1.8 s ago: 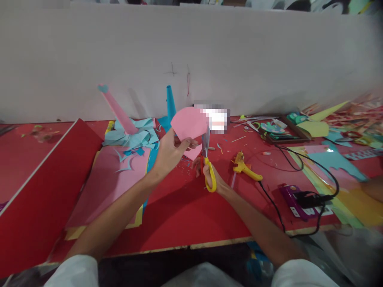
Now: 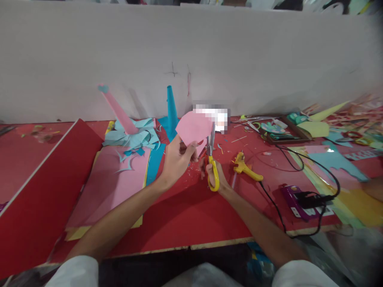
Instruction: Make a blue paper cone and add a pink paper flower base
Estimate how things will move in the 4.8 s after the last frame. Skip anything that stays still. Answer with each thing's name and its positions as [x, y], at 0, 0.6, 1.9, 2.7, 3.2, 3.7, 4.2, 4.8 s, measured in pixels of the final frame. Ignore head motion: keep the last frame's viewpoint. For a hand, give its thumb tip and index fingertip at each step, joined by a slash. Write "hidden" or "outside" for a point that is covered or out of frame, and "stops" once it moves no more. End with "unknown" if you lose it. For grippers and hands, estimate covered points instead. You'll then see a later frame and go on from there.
pink paper flower cutout: [194, 128] [195, 126] [186, 122] [175, 110] [192, 123] [184, 118] [186, 120] [190, 125]
left hand: [201, 140]/[193, 143] [195, 139]/[192, 136] [178, 132]/[167, 136] [179, 126]/[175, 115] [189, 137]/[188, 129] [189, 132]/[184, 130] [192, 134]/[189, 137] [191, 138]/[190, 139]

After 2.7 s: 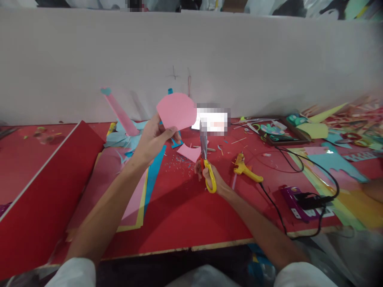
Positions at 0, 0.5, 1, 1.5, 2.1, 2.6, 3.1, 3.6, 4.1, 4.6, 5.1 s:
pink paper flower cutout: [177, 112] [192, 125] [184, 120] [187, 122] [191, 126] [191, 126] [190, 124] [189, 121] [189, 123] [188, 126] [184, 125]
left hand: [180, 127]/[176, 117] [190, 138]/[188, 130] [189, 134]/[184, 131] [193, 136]/[190, 139] [192, 140]/[190, 141] [193, 140]/[191, 142] [189, 138]/[187, 138] [187, 134]/[184, 135] [182, 133]/[178, 139] [185, 130]/[181, 138] [180, 129]/[178, 137]
right hand: [204, 169]/[196, 170] [209, 164]/[198, 167] [206, 166]/[198, 171] [207, 166]/[198, 169] [207, 164]/[201, 170] [205, 163]/[203, 169] [204, 162]/[206, 172] [202, 161]/[206, 172] [208, 164]/[199, 168] [207, 167]/[199, 171] [205, 165]/[201, 171]

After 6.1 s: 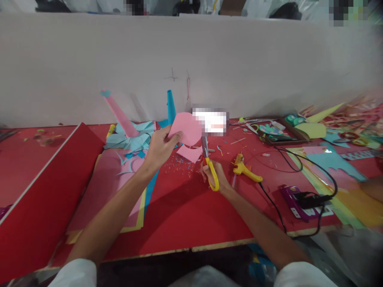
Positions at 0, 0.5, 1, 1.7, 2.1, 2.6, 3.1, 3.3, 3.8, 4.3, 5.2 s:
pink paper flower cutout: [186, 128] [185, 129] [182, 125] [187, 130] [185, 128] [185, 129] [186, 130] [186, 129] [185, 128] [173, 118] [197, 137]
scissors with yellow and red handles: [208, 159] [208, 159] [207, 159] [207, 158] [207, 158] [207, 158] [207, 158] [207, 158] [205, 159] [203, 159] [181, 182]
left hand: [180, 133]/[178, 139] [183, 133]/[177, 131] [184, 133]/[179, 122] [187, 137]/[182, 128] [185, 135]/[180, 128] [183, 136]/[177, 128] [184, 137]/[179, 130] [185, 137]/[180, 129] [181, 134]/[177, 131] [171, 125]/[166, 120] [189, 137]/[181, 144]
right hand: [202, 164]/[203, 171] [204, 162]/[205, 171] [204, 165]/[199, 170] [203, 163]/[201, 170] [202, 163]/[203, 169] [203, 163]/[204, 169] [202, 163]/[205, 169] [201, 163]/[204, 170] [199, 163]/[205, 171] [196, 164]/[205, 171] [187, 180]/[186, 177]

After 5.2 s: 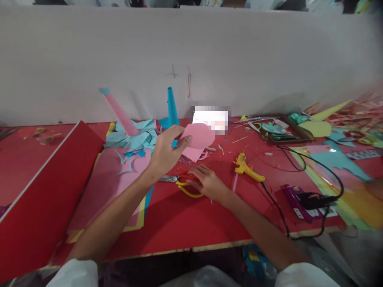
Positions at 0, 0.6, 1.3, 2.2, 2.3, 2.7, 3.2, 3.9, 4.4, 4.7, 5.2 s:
pink paper flower cutout: [198, 136] [201, 150] [205, 150] [201, 153] [202, 154] [202, 156] [184, 158] [191, 161] [192, 164] [197, 169] [192, 162]
left hand: [190, 136]/[182, 143] [197, 148]/[188, 148] [195, 146]/[193, 150] [193, 149]/[196, 135] [197, 152]/[199, 135] [207, 156]/[203, 139] [193, 178]/[185, 146] [177, 161]/[174, 167] [171, 162]/[179, 160] [189, 170]/[186, 155] [191, 171]/[178, 149]
right hand: [187, 180]/[187, 176] [208, 155]/[210, 156] [208, 156]/[207, 154] [201, 161]/[200, 162] [200, 161]/[201, 163] [197, 165]/[200, 163] [194, 166]/[195, 167] [199, 159]/[202, 161] [200, 159]/[204, 165] [195, 165]/[199, 170] [194, 163]/[195, 167]

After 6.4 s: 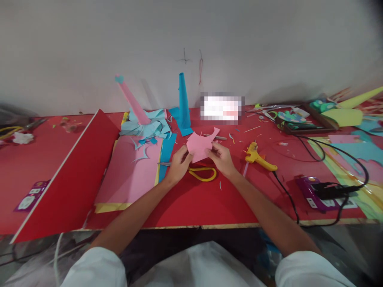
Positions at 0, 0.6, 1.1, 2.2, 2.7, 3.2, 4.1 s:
pink paper flower cutout: [199, 148] [199, 145] [198, 148] [166, 70] [163, 71] [188, 94] [199, 109]
scissors with yellow and red handles: [192, 170] [192, 170] [192, 170] [191, 161] [205, 148] [210, 148] [215, 147]
left hand: [197, 150]/[192, 156] [199, 152]/[194, 161] [202, 157]/[196, 167] [180, 89]/[175, 111] [175, 88]/[161, 110] [192, 110]/[183, 123] [199, 122]/[190, 134]
right hand: [204, 149]/[205, 149] [207, 146]/[209, 150] [208, 146]/[208, 152] [198, 162]/[193, 158] [202, 153]/[210, 152] [207, 160]/[199, 155] [211, 156]/[207, 158]

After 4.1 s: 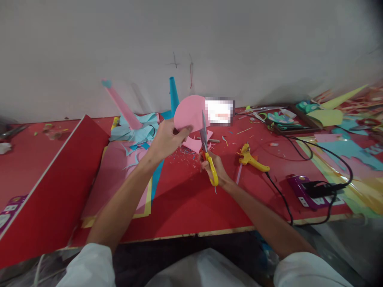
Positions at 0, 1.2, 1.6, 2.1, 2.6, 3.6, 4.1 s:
pink paper flower cutout: [190, 114] [187, 118] [188, 120] [190, 121] [190, 123] [194, 127] [191, 143]
scissors with yellow and red handles: [207, 154] [207, 156] [208, 155] [209, 154] [208, 154] [209, 154] [214, 150]
left hand: [191, 127]/[182, 139] [192, 118]/[182, 120] [190, 120]/[178, 125] [190, 122]/[179, 127] [191, 123]/[178, 129] [195, 126]/[189, 127] [190, 143]/[195, 129]

